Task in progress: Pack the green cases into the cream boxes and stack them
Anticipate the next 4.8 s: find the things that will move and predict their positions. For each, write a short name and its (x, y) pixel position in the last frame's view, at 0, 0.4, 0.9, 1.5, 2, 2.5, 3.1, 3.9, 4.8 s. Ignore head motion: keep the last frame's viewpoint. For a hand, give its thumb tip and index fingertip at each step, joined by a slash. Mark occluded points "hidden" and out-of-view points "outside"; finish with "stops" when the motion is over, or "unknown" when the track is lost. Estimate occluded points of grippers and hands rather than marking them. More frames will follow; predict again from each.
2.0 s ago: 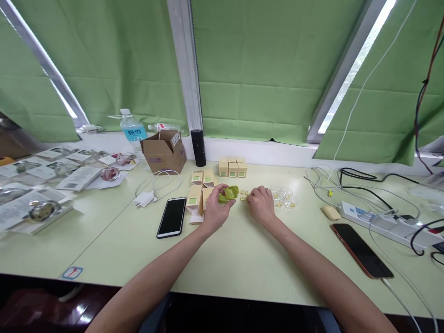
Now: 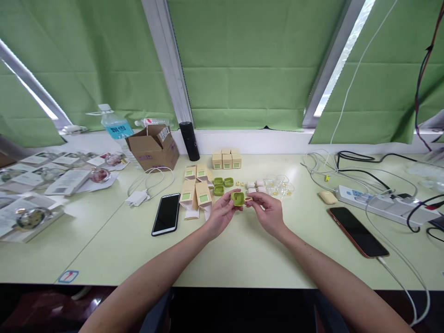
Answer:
small yellow loop: (248, 199) (246, 200) (244, 202) hidden hidden hidden hidden (237, 201) (237, 200)
left hand: (235, 200)/(241, 191) (238, 204)/(242, 194) (241, 207)/(245, 196) (243, 209)/(245, 197) (244, 212)/(247, 200) (244, 209)/(247, 198) (241, 206)/(239, 197) (242, 201)/(238, 204) (237, 197)/(234, 202)
right hand: (250, 200)/(246, 197) (250, 203)/(244, 201) (251, 203)/(243, 203) (250, 203)/(244, 206) (249, 204)/(246, 211) (249, 204)/(245, 208) (245, 208)/(243, 193) (246, 207)/(243, 195) (247, 205)/(244, 192)

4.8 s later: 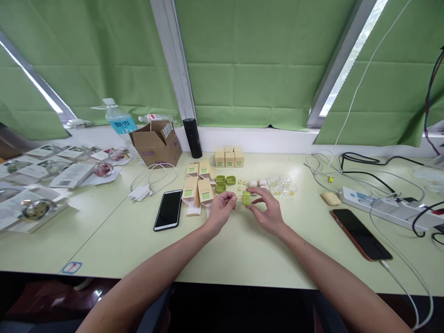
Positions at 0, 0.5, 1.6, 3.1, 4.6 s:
green plastic case: (246, 198) (246, 199) (245, 199) (245, 199) (236, 194)
small yellow loop: (239, 198) hidden hidden hidden (230, 193)
left hand: (240, 196)/(236, 201) (237, 197)/(237, 190) (245, 207)/(244, 193) (246, 208)/(243, 193) (232, 194)/(231, 188)
right hand: (249, 203)/(247, 191) (248, 206)/(246, 192) (251, 205)/(242, 200) (250, 206)/(242, 201) (265, 187)/(263, 184)

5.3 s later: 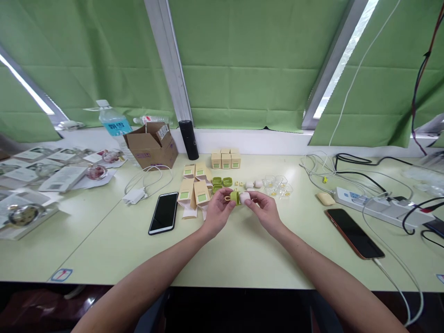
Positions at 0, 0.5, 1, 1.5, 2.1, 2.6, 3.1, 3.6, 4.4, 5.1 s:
white rounded insert: (245, 197) (244, 199) (244, 198) (244, 198) (243, 200) (244, 201) (246, 200) (243, 200) (239, 204) (239, 204)
left hand: (236, 200)/(232, 193) (239, 203)/(235, 194) (240, 205)/(238, 193) (239, 205)/(237, 193) (238, 203)/(239, 193) (239, 204)/(238, 193) (241, 206)/(240, 194) (241, 208)/(239, 192) (241, 204)/(245, 195) (242, 205)/(246, 195)
right hand: (244, 199)/(243, 196) (244, 201)/(241, 199) (245, 199)/(241, 198) (244, 200)/(241, 198) (242, 202)/(240, 201) (243, 202)/(240, 203) (244, 201)/(241, 201) (239, 203)/(238, 204) (243, 208)/(236, 198) (244, 209)/(237, 199)

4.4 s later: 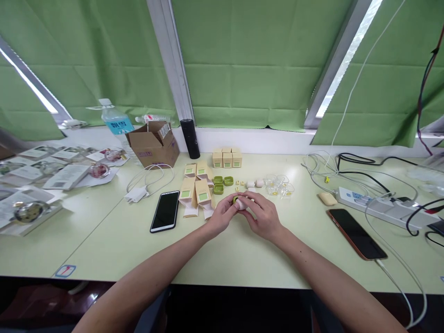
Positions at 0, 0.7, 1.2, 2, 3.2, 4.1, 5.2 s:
green plastic case: (237, 201) (237, 201) (237, 201) (238, 201) (229, 192) (227, 189) (233, 194)
white rounded insert: (240, 203) (240, 203) (239, 203) (240, 203) (232, 192) (230, 192) (238, 196)
clear plastic cover: (271, 190) (271, 190) (271, 190) (271, 190) (271, 189) (242, 201) (243, 206)
left hand: (242, 203)/(246, 195) (243, 204)/(247, 194) (242, 207)/(247, 195) (243, 208)/(247, 197) (229, 195)/(231, 186) (228, 194)/(229, 184) (234, 199)/(233, 187)
right hand: (244, 207)/(237, 197) (245, 208)/(238, 198) (241, 211)/(238, 193) (243, 209)/(238, 195) (277, 187)/(272, 182) (246, 205)/(249, 202) (245, 204)/(245, 194)

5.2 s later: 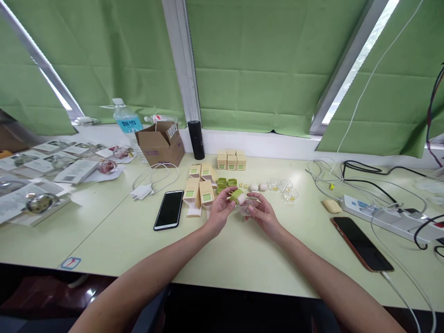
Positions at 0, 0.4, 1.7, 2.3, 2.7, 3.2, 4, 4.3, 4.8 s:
green plastic case: (237, 196) (241, 198) (248, 200) (248, 202) (246, 208) stops
cream box with green label: (207, 193) (207, 193) (207, 193) (207, 193) (207, 193) (206, 188) (240, 186) stops
left hand: (238, 201)/(237, 189) (241, 205)/(240, 193) (247, 210)/(243, 196) (245, 211)/(245, 197) (235, 207)/(237, 196) (224, 200)/(218, 199) (237, 206)/(247, 197) (238, 207)/(245, 202) (234, 210)/(243, 200)
right hand: (248, 206)/(248, 197) (249, 206)/(248, 196) (246, 207)/(251, 195) (245, 209)/(250, 201) (245, 216)/(247, 201) (244, 215)/(247, 197) (251, 213)/(242, 194) stops

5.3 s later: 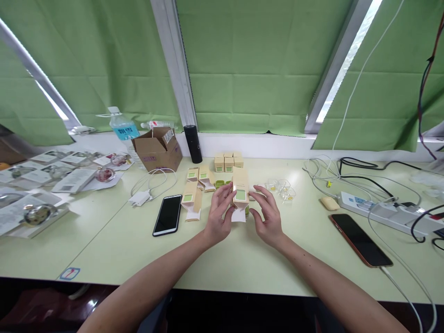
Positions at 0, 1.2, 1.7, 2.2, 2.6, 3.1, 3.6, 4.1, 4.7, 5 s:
cream box with green label: (240, 189) (243, 193) (250, 188) (247, 191) (245, 192) stops
left hand: (232, 207)/(238, 192) (235, 209)/(238, 199) (237, 220)/(241, 194) (237, 213)/(238, 195) (235, 210)/(235, 197) stops
right hand: (254, 208)/(249, 193) (246, 213)/(242, 198) (252, 205)/(251, 192) (249, 208)/(248, 193) (249, 213)/(245, 195) (243, 217)/(243, 197) (244, 214)/(242, 196) (245, 212)/(242, 197) stops

